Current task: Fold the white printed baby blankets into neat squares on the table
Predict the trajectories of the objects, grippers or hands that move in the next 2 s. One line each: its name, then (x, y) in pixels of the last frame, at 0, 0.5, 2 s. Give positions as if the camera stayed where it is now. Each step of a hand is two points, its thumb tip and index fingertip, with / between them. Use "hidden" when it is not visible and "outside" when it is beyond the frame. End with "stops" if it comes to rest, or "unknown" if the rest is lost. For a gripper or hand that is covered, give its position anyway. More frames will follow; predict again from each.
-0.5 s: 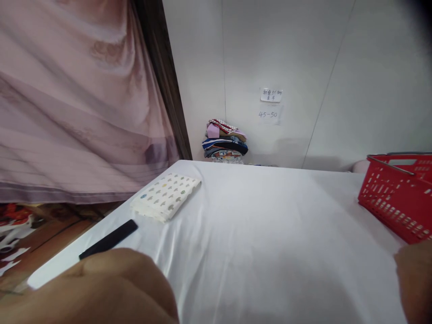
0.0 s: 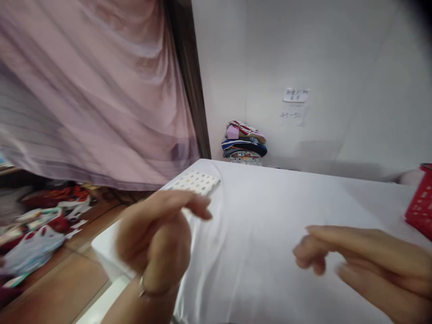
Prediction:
white mushroom-print baby blanket: (194, 183) (191, 189) (263, 237)
right hand: (325, 266)/(308, 242) (272, 272)/(269, 272) (290, 259)/(284, 242)

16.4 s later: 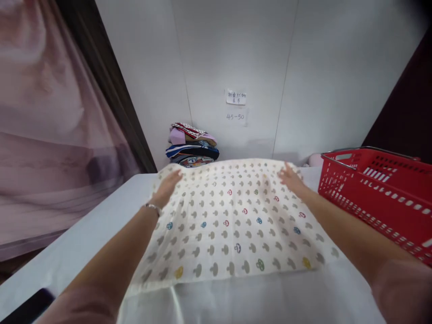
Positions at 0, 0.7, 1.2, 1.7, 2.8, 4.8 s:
white mushroom-print baby blanket: (233, 221) (225, 225) (214, 232) (212, 229) (212, 230) (194, 234)
left hand: (181, 173)/(181, 171) (176, 282)/(195, 262) unknown
right hand: (278, 172)/(283, 162) (325, 258)/(313, 241) (303, 302)/(282, 280) (293, 283)/(276, 274) (278, 195)/(275, 181) (189, 264)/(188, 270)

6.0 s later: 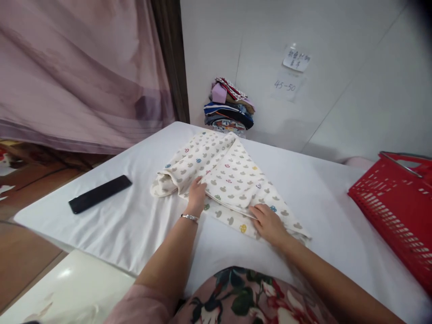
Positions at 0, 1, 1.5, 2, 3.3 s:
left hand: (207, 184)/(203, 177) (206, 184)/(203, 176) (205, 184)/(202, 176) (205, 184)/(203, 176) (211, 177)/(213, 165)
right hand: (255, 218)/(247, 211) (256, 214)/(253, 217) (256, 226)/(254, 226) (257, 225)/(256, 230) (253, 218)/(247, 211)

